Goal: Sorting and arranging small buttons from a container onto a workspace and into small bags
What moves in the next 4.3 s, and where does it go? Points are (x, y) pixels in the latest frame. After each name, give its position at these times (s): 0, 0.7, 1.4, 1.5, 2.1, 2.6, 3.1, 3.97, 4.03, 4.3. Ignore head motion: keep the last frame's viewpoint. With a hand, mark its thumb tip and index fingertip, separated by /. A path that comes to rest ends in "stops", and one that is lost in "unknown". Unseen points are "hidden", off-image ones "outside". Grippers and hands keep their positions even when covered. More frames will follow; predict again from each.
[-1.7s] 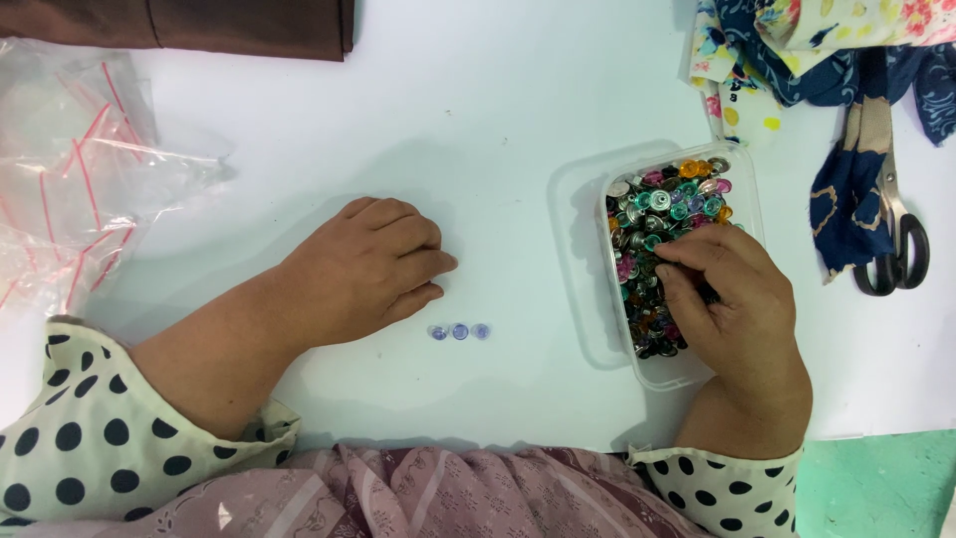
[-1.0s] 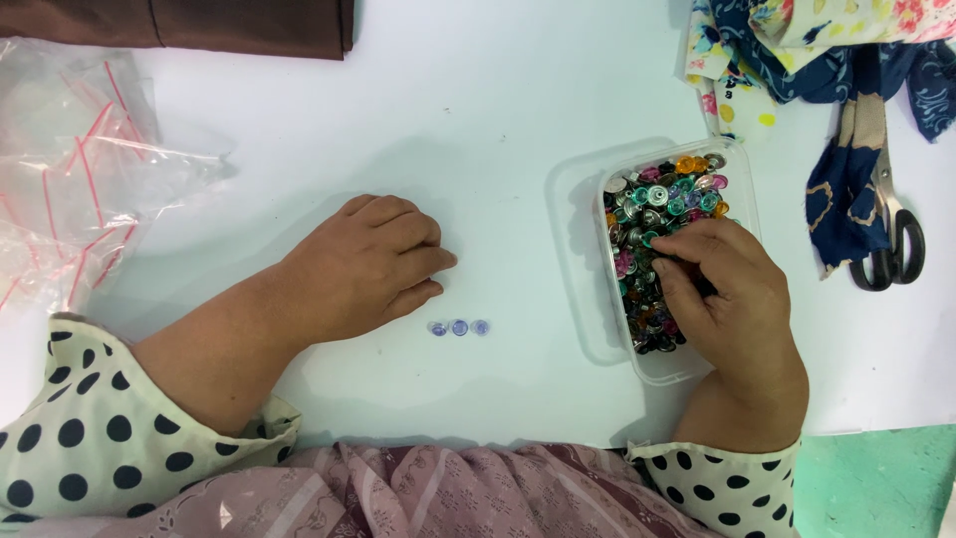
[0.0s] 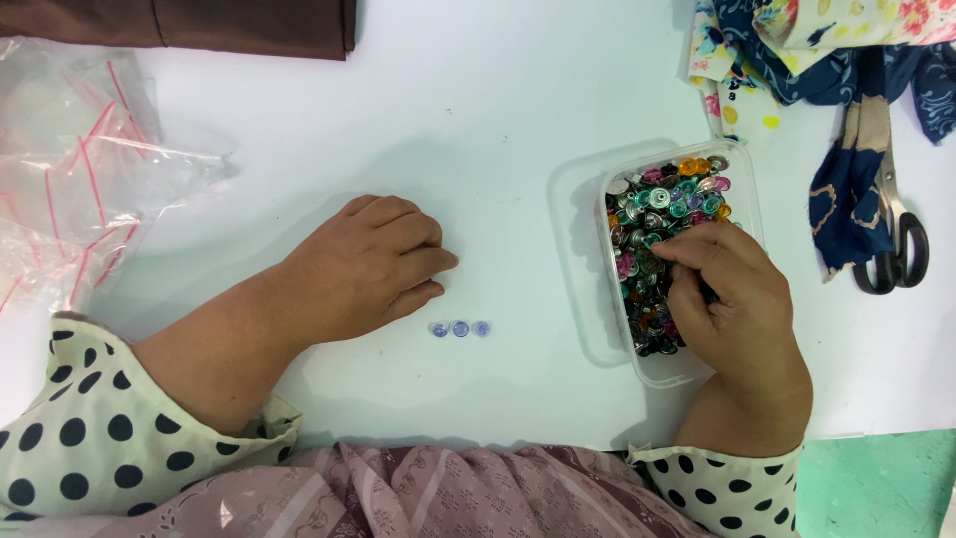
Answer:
right hand: (689, 266)/(658, 245) (690, 267)/(660, 246) (679, 262)/(666, 246) (677, 261)/(665, 247) (673, 262)/(665, 247) (672, 262)/(665, 247) (674, 263)/(666, 249) (667, 266)/(661, 240) (658, 273)/(657, 240) (647, 278)/(649, 256)

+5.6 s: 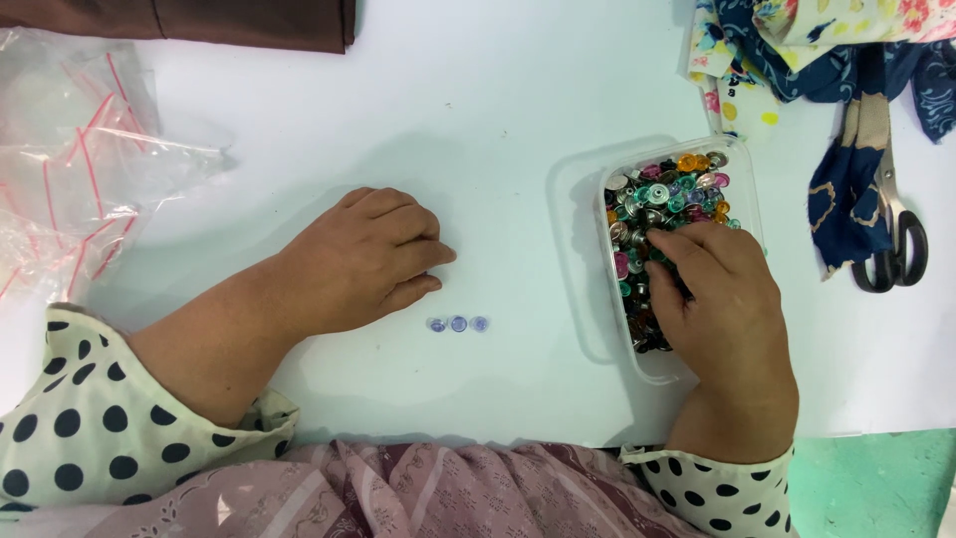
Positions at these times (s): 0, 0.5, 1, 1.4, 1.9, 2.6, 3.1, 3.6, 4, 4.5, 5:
translucent teal button: hidden hidden (760, 250) (732, 255) (631, 309) (479, 391) (467, 357) (455, 318) (455, 318) (455, 316) (464, 318)
left hand: (435, 278)/(442, 257) (435, 282)/(443, 259) (435, 280)/(442, 257) (436, 276)/(441, 259) (461, 331)/(473, 307) (472, 409)/(484, 385) (463, 369)/(466, 353) (455, 326)/(453, 316) (459, 328)/(449, 313) (456, 322)/(452, 309) (464, 328)/(460, 312)
right hand: (658, 259)/(657, 231) (674, 251)/(677, 243) (762, 252)/(772, 241) (736, 255)/(750, 251) (523, 359)/(522, 352) (478, 411)/(472, 400) (472, 383)/(484, 357) (442, 324)/(458, 309) (445, 308)/(466, 313) (451, 335)/(453, 335) (459, 310)/(468, 314)

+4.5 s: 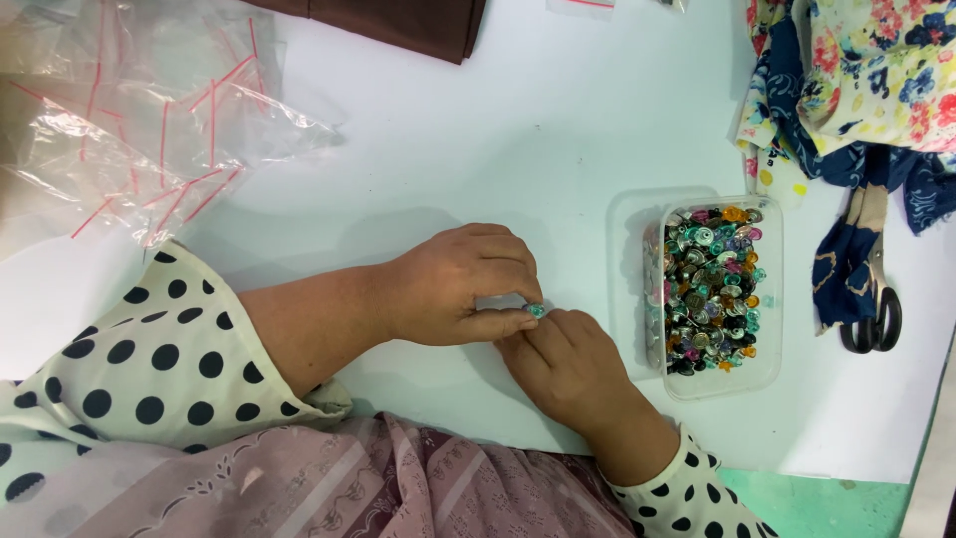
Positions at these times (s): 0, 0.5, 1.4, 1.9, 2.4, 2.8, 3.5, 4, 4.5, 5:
clear plastic tub of buttons: (719, 296) (719, 296) (719, 296) (719, 296) (719, 296) (719, 296) (711, 295) (706, 304) (683, 317) (683, 317)
translucent purple button: hidden hidden (544, 248) (548, 240) (554, 229) stops
translucent purple button: hidden hidden (559, 249) (563, 241) (569, 230) stops
translucent teal button: (535, 311) (536, 315) (534, 320) (535, 320) (534, 307) (529, 296) (646, 336) (669, 344) (607, 345) (562, 339)
translucent teal button: hidden hidden hidden hidden hidden hidden hidden hidden (685, 309) (512, 318)
left hand: (535, 316)/(532, 304) (537, 324)/(533, 309) (533, 325)/(535, 306) (535, 327)/(529, 309) (528, 316)/(526, 298) (523, 302)/(524, 287) (636, 341)/(641, 326) (666, 349)/(660, 328) (603, 349)/(603, 326) (500, 322)/(491, 301)
right hand: (511, 330)/(513, 330) (517, 310)/(524, 314) (513, 291)/(523, 283) (510, 288)/(519, 271) (569, 305)/(576, 281) (767, 302)/(770, 282) (767, 326)/(769, 295) (723, 312)/(716, 305) (700, 314)/(710, 308) (526, 331)/(533, 336)

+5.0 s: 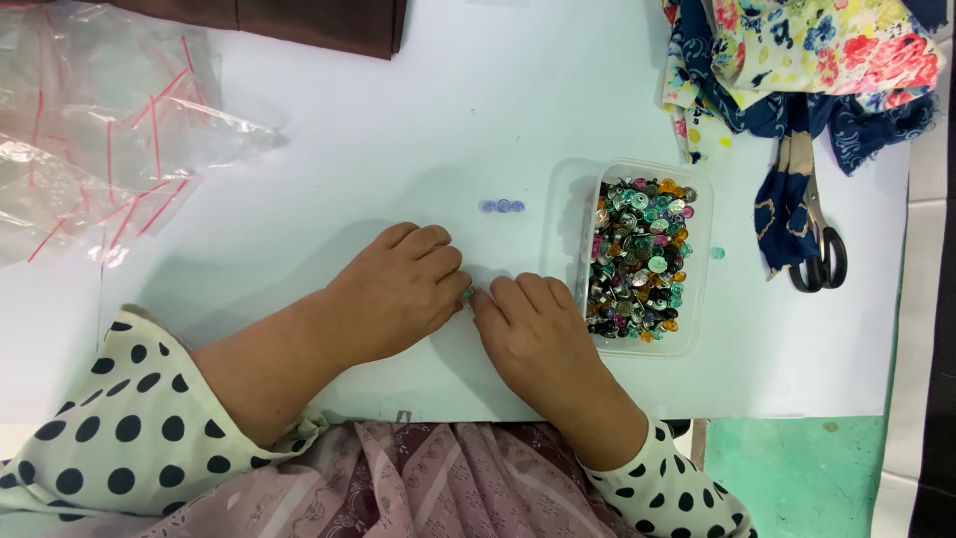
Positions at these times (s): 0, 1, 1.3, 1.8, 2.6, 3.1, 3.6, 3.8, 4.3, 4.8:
translucent teal button: (513, 304) (442, 308) stops
translucent teal button: hidden hidden hidden hidden hidden (477, 280) (462, 285) (457, 287) (445, 292) (448, 291)
left hand: (459, 299)/(449, 281) (431, 265)/(437, 256) (467, 227)/(471, 220) (595, 256)/(591, 271) (579, 204)/(593, 218) (473, 290)/(463, 275) (435, 278)/(437, 289) (442, 281)/(444, 281) (431, 273)/(437, 280) (441, 287)/(450, 274)
right hand: (480, 301)/(486, 304) (679, 299)/(667, 269) (674, 305)/(666, 279) (637, 272)/(633, 256) (635, 256)/(643, 255) (503, 353)/(511, 344) (444, 350)/(435, 344) (448, 332)/(446, 322) (661, 258)/(660, 250) (613, 228)/(607, 207)

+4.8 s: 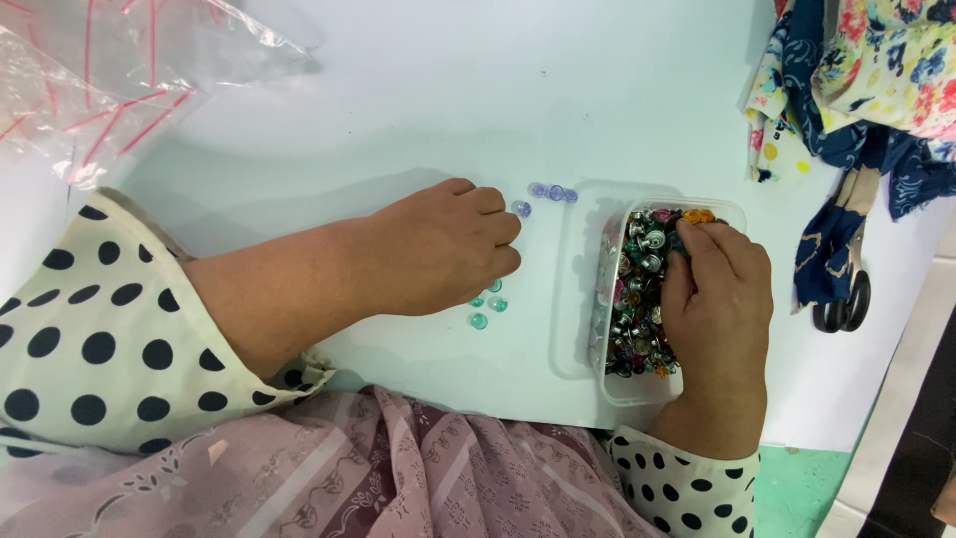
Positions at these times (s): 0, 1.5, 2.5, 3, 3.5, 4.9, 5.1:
left hand: (480, 274)/(490, 259) (489, 267)/(494, 255) (485, 253)/(486, 260) (486, 255)/(486, 260) (493, 257)/(488, 260) (512, 277)/(522, 267) (583, 329)/(587, 333)
right hand: (685, 244)/(687, 220) (533, 306)/(531, 296) (449, 411)/(429, 398) (448, 416)/(438, 410) (479, 392)/(471, 383) (640, 315)/(635, 311) (656, 314)/(651, 307)

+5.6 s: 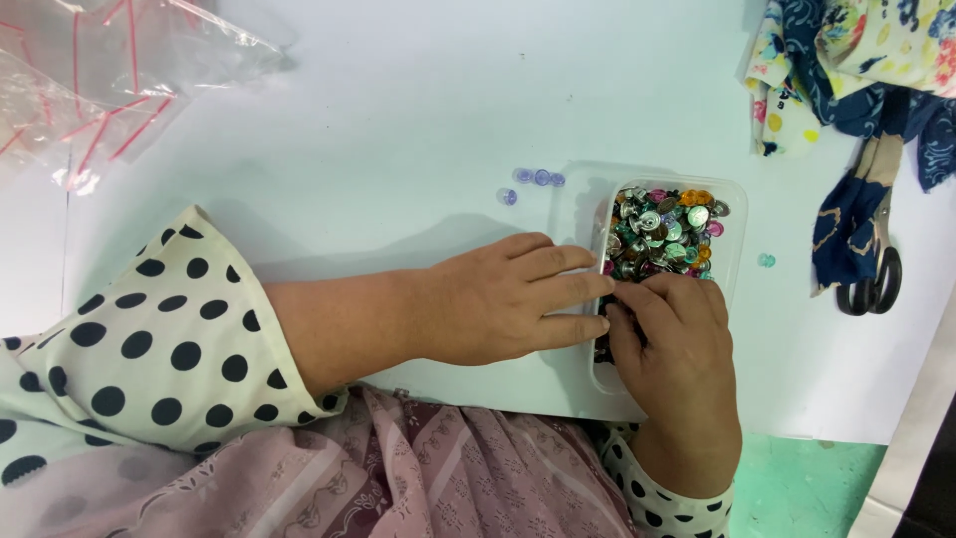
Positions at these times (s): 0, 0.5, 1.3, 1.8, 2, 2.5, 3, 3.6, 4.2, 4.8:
left hand: (578, 317)/(598, 317) (563, 284)/(583, 282) (542, 301)/(557, 308) (543, 299)/(557, 304) (539, 300)/(555, 306) (540, 293)/(548, 305) (525, 291)/(537, 300) (517, 299)/(523, 300) (520, 311)/(528, 299) (523, 305)/(527, 298)
right hand: (621, 294)/(619, 287) (684, 296)/(654, 276) (677, 301)/(674, 285) (637, 323)/(640, 305) (640, 316)/(646, 311) (602, 297)/(608, 266) (657, 292)/(661, 267) (647, 273)/(652, 263) (654, 253)/(660, 245) (656, 251)/(656, 244)

